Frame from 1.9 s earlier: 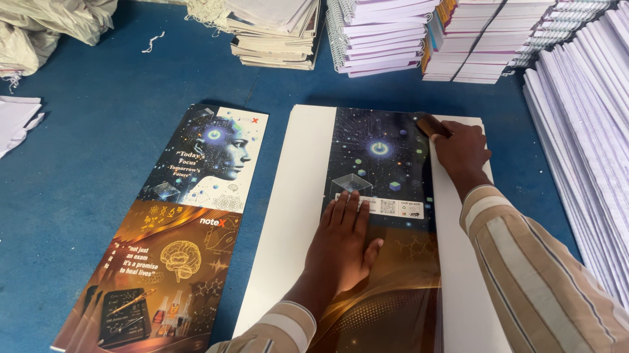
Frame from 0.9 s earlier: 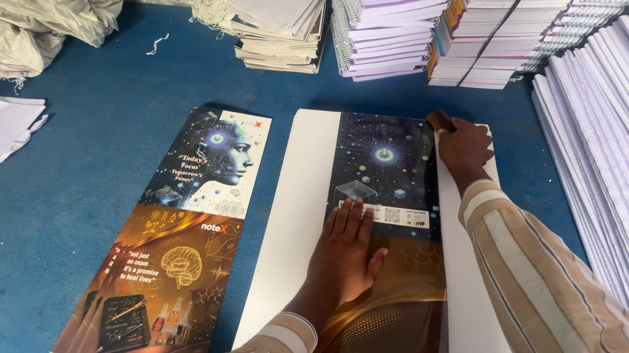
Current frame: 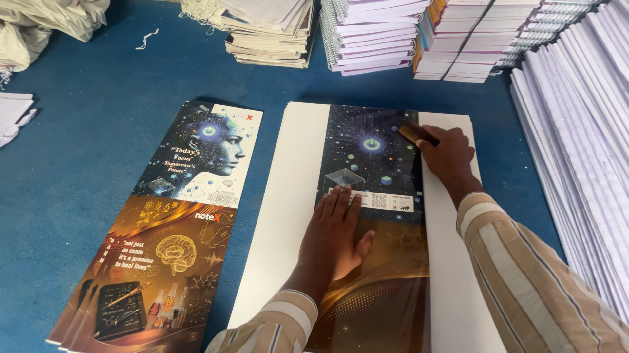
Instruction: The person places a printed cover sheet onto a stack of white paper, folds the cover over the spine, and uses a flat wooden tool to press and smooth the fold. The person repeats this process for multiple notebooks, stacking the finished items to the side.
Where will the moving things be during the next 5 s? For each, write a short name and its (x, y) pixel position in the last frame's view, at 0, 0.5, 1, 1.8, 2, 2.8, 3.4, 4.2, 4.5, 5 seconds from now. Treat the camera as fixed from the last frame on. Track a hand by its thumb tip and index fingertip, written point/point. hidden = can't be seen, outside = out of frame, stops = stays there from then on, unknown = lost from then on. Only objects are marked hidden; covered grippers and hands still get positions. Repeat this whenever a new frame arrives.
flat wooden tool: (418, 135) (417, 147) (417, 159) (417, 184) (417, 193) (418, 213) (419, 231) (418, 253) (419, 258) (420, 272)
right hand: (419, 143)/(425, 128) (419, 154)/(422, 139) (418, 168)/(421, 150) (417, 192)/(418, 174) (418, 201)/(418, 182) (418, 223)/(417, 201) (419, 241)/(418, 218) (419, 264)/(417, 239) (421, 270)/(419, 244) (422, 282)/(417, 256)

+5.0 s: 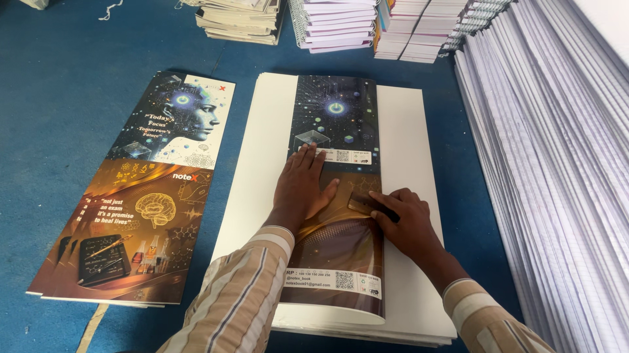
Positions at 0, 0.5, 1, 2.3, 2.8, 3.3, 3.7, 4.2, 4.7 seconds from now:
flat wooden tool: (374, 206) (375, 205) (372, 202) (374, 211) (375, 221) (375, 230) (374, 235) (374, 247) (377, 263)
right hand: (375, 214)/(372, 193) (376, 213)/(372, 193) (374, 210)/(371, 189) (376, 217)/(372, 197) (376, 229)/(372, 208) (375, 238)/(371, 217) (375, 244)/(370, 223) (376, 255)/(369, 233) (379, 274)/(368, 252)

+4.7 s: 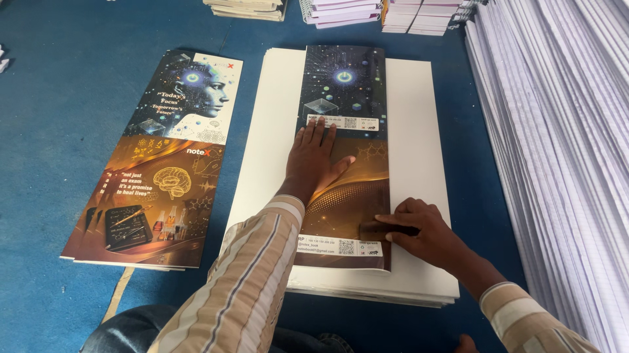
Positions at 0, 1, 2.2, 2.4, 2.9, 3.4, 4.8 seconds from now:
flat wooden tool: (386, 229) (393, 259) (390, 225) (391, 219) (389, 196) (387, 179) (426, 139)
right hand: (389, 240)/(378, 220) (398, 265)/(383, 250) (392, 231)/(383, 213) (392, 226)/(385, 207) (390, 204)/(387, 185) (387, 188)/(386, 169) (421, 148)/(429, 135)

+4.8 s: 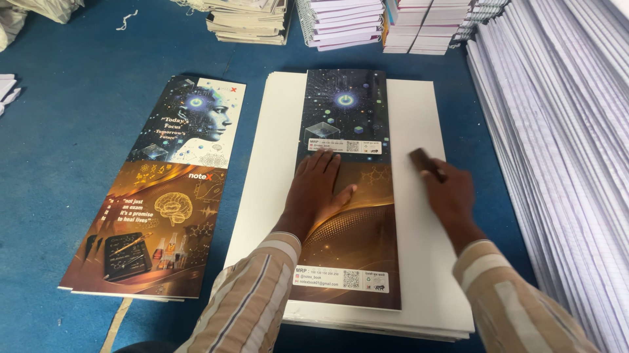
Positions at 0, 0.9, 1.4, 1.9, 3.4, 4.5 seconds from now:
flat wooden tool: (429, 165) (463, 206) (469, 219) stops
printed cover sheet: (345, 167) (347, 167) (347, 168) (347, 170) (346, 170) (241, 163)
left hand: (353, 187)/(335, 156) (342, 178)/(338, 171) (341, 179)/(339, 171) (340, 181)/(338, 172) (401, 181)/(375, 174) (202, 147)/(209, 147)
right hand: (424, 174)/(432, 159) (458, 195)/(481, 194) (402, 197)/(419, 189) (391, 197)/(408, 191) (429, 172)/(391, 189) (425, 173)/(386, 190)

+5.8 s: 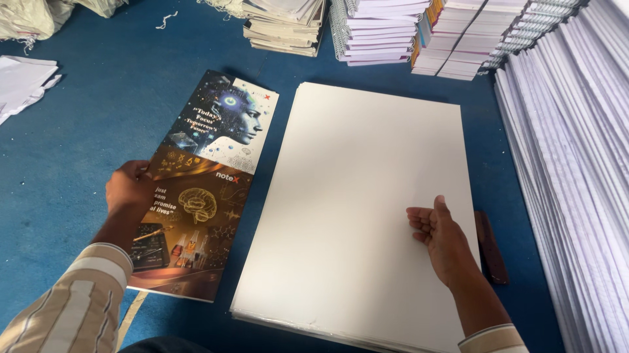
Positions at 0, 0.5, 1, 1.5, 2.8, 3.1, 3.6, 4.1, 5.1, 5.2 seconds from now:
printed cover sheet with white back: (368, 191) (368, 191) (368, 191) (368, 191) (368, 191) (384, 197) (393, 198) (402, 202) (432, 205) (435, 205)
left hand: (148, 173)/(146, 163) (191, 177)/(185, 166) (299, 216)/(289, 194) (306, 221)/(295, 196) (313, 225)/(301, 198) (313, 224)/(302, 197) (314, 226)/(295, 195) (324, 231)/(304, 199) (347, 241)/(330, 204) (347, 241)/(330, 204)
right hand: (442, 198)/(407, 212) (437, 199)/(406, 212) (420, 207)/(408, 214) (415, 210)/(409, 215) (471, 247)/(495, 248) (467, 243)/(492, 245) (482, 236)/(497, 238) (498, 242)/(513, 240) (545, 235)/(552, 229) (549, 233)/(553, 227)

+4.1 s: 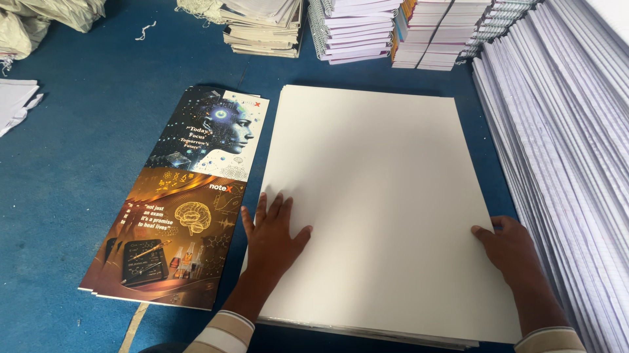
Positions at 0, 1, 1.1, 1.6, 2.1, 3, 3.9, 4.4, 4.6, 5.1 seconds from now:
printed cover sheet with white back: (379, 196) (407, 197) (410, 197) (403, 196) (397, 199) (387, 190) (367, 185) (360, 184) (358, 186) (355, 186)
left hand: (308, 229)/(287, 200) (330, 238)/(312, 203) (330, 237)/(312, 203) (330, 237)/(312, 203) (330, 237)/(313, 205) (310, 222)/(307, 197) (334, 213)/(323, 216) (327, 214)/(316, 223) (325, 216)/(310, 226) (319, 219)/(300, 191)
right hand: (474, 228)/(489, 225) (517, 218)/(524, 212) (520, 216)/(524, 209) (498, 196)/(495, 193) (446, 198)/(436, 174) (383, 208)/(402, 165) (347, 217)/(366, 171) (370, 188)/(377, 155) (367, 192)/(384, 157) (358, 195)/(375, 161)

